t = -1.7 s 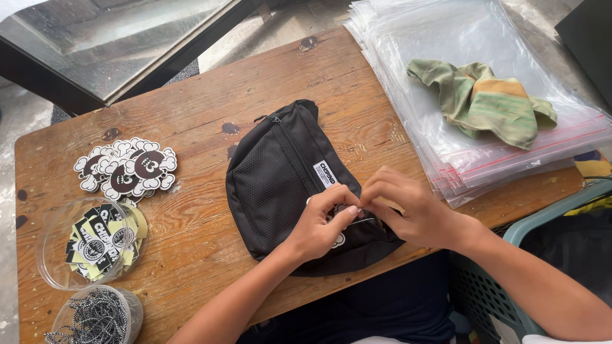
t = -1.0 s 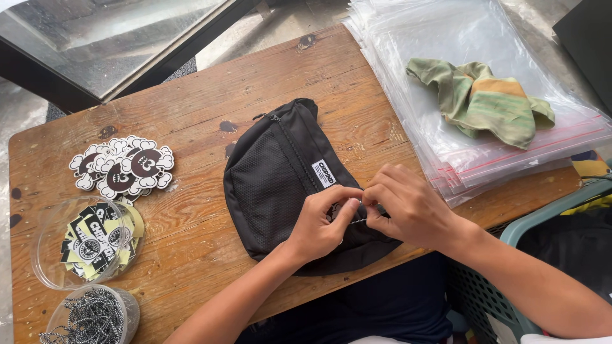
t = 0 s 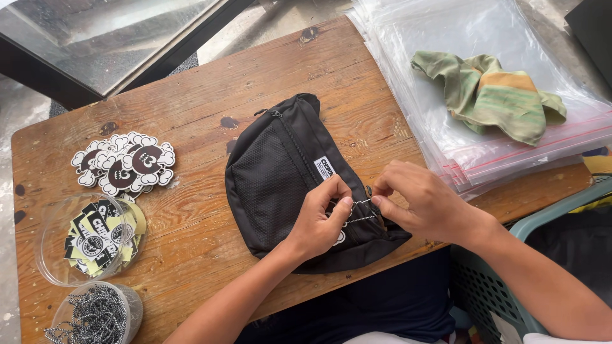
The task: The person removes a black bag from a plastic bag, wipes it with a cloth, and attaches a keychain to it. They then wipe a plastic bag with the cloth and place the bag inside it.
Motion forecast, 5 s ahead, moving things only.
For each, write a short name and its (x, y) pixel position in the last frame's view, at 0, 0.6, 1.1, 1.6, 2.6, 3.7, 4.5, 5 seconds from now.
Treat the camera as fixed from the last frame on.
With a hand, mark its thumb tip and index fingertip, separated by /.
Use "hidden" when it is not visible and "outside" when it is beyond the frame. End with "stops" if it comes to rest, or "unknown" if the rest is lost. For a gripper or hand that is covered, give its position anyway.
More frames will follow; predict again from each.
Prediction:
black zippered pouch bag: (292, 182) (292, 182) (292, 182) (292, 182) (292, 182) (292, 182) (292, 196) (300, 191)
skull-and-crossbones keychain tag: (334, 214) (333, 212) (332, 212) (331, 212) (334, 211) (333, 209) (309, 225) (286, 218)
left hand: (350, 197)/(349, 206) (360, 201)/(361, 199) (356, 199)/(355, 205) (356, 199)/(355, 206) (357, 199)/(357, 205) (356, 197)/(355, 202) (362, 306)/(352, 296) (283, 275)/(274, 266)
right hand: (373, 195)/(379, 199) (370, 196)/(368, 205) (364, 200)/(362, 203) (364, 200)/(366, 205) (366, 197)/(363, 204) (370, 201)/(368, 201) (300, 154)/(289, 127) (321, 134)/(341, 120)

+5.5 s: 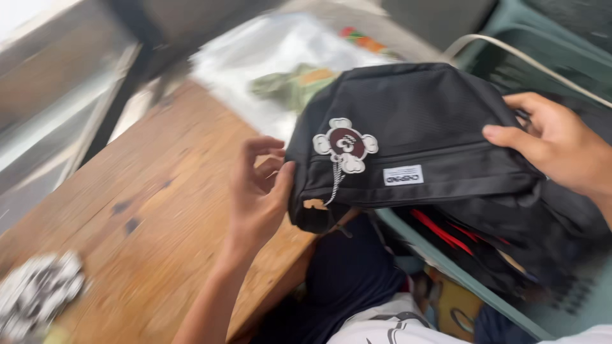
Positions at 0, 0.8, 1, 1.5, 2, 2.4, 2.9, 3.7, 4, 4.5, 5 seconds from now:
black zippered pouch bag: (411, 139) (439, 180) stops
skull-and-crossbones keychain tag: (345, 144) (458, 202) stops
green and orange cloth: (298, 88) (298, 88) (298, 88) (305, 76) (269, 80) (206, 187) (165, 225) (185, 245) (125, 219) (177, 236) (179, 175)
clear zip plastic bag: hidden hidden hidden (312, 96) (267, 100) (211, 193) (191, 223) stops
left hand: (290, 161)/(283, 150) (383, 151)/(373, 164) (309, 132)/(308, 131) (310, 121)/(308, 123) (263, 155)/(260, 161) (228, 275)/(224, 279) (127, 252)/(120, 224) (212, 295)/(139, 239) (222, 293)/(143, 243) (222, 295)/(151, 240) (223, 297)/(172, 242)
right hand: (489, 129)/(487, 110) (448, 137)/(468, 99) (325, 100)/(315, 69) (316, 69)/(309, 64) (278, 77)/(262, 65) (210, 187)/(190, 181) (171, 249)/(152, 237) (191, 262)/(172, 253) (137, 234)/(119, 226) (184, 262)/(166, 258) (189, 201)/(167, 175)

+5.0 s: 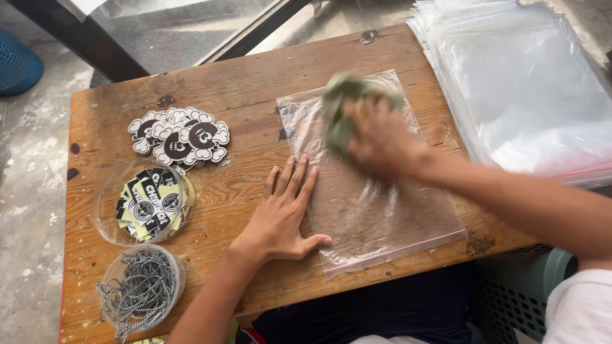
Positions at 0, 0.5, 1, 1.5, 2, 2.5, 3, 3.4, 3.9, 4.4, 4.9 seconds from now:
green and orange cloth: (356, 113) (399, 88) (408, 150) (387, 209) (430, 215) (334, 202) (313, 177) (318, 104) (404, 88) (437, 201) (326, 270)
left hand: (333, 250)/(316, 171) (333, 250)/(316, 171) (331, 247)/(316, 171) (330, 246)/(317, 170) (332, 251)/(318, 170) (309, 196)/(316, 168) (324, 250)/(296, 154) (331, 247)/(296, 155) (336, 251)/(323, 170) (335, 242)/(325, 171) (315, 208)/(322, 178)
right hand: (350, 143)/(347, 106) (391, 117)/(393, 97) (397, 171)/(411, 151) (383, 220)/(375, 215) (424, 227)/(421, 216) (311, 245)/(305, 237) (299, 201)/(289, 189) (300, 118)/(302, 99) (400, 105)/(392, 83) (434, 217)/(428, 191) (332, 294)/(310, 293)

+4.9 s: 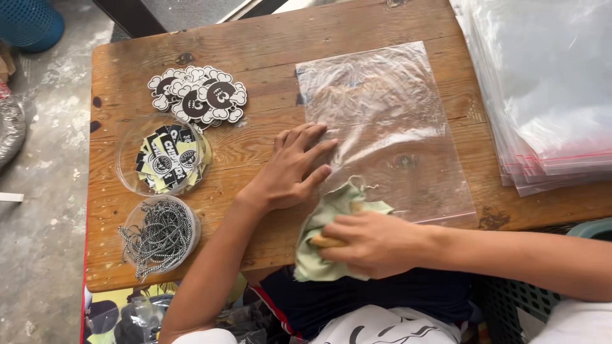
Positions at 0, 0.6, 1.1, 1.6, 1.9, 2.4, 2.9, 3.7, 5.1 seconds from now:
green and orange cloth: (337, 232) (497, 132) (548, 93) (466, 133) (361, 159) (328, 240) (295, 66) (324, 146) (446, 173)
clear zip plastic bag: (381, 139) (393, 144) (395, 127) (372, 140) stops
left hand: (329, 172)/(338, 144) (349, 149)/(342, 163) (301, 87)/(309, 97) (314, 115)/(292, 97) (306, 128)/(311, 117) (311, 143)/(313, 114) (336, 211)/(303, 121) (329, 221)/(317, 135) (331, 214)/(318, 133)
right hand: (341, 255)/(319, 253) (509, 125)/(491, 105) (593, 82)/(570, 65) (487, 121)/(472, 115) (365, 153)/(346, 129) (339, 240)/(321, 230) (302, 67)/(302, 57) (343, 161)/(330, 141) (453, 189)/(450, 164)

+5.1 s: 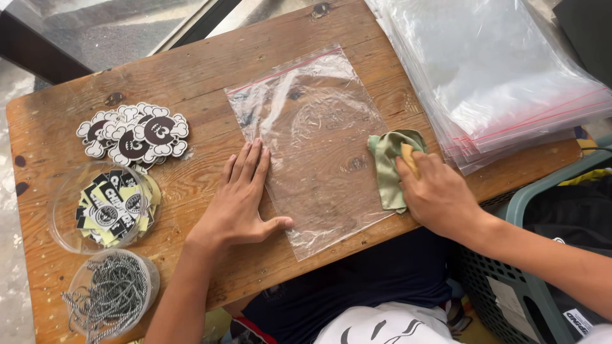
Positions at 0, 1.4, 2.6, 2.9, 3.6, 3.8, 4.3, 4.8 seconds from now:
green and orange cloth: (398, 167) (249, 126) (477, 61) (490, 65) stops
clear zip plastic bag: (316, 151) (316, 151) (324, 150) (327, 129) (310, 114) (305, 115) (293, 117) (304, 113)
left hand: (296, 231)/(267, 152) (298, 229)/(247, 139) (305, 193)/(304, 188) (269, 143)/(266, 151) (327, 204)/(321, 194) (327, 199)/(322, 190) (336, 196)/(321, 175) (285, 201)/(278, 182)
right hand: (405, 182)/(398, 159) (264, 151)/(244, 140) (484, 70)/(525, 22) (419, 189)/(385, 115) (355, 129)/(359, 119) (359, 122)/(372, 97) (350, 154)/(349, 154) (388, 148)/(385, 126)

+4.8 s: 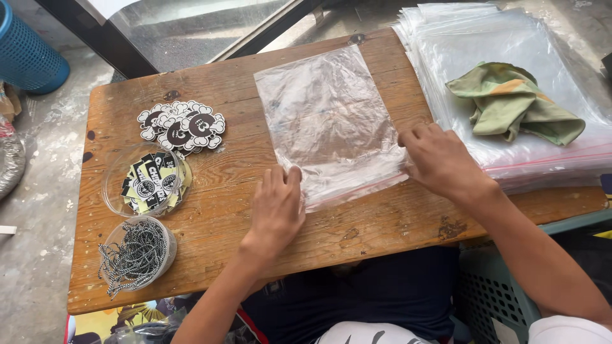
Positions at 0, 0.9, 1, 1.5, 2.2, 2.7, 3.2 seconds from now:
black zippered pouch bag: hidden outside outside outside (374, 188) (352, 184) (369, 188)
skull-and-crossbones keychain tag: hidden outside (606, 320) outside (340, 147) (324, 165) (339, 168)
clear zip plastic bag: (330, 127) (314, 114) stops
left hand: (299, 202)/(295, 183) (541, 286)/(545, 274) (540, 287)/(547, 266) outside (334, 140)/(327, 137) (324, 159)/(320, 157) (330, 163)/(327, 158)
right hand: (402, 169)/(402, 148) outside outside outside (419, 173)/(412, 156) (397, 179)/(378, 143) (374, 177)/(403, 139)

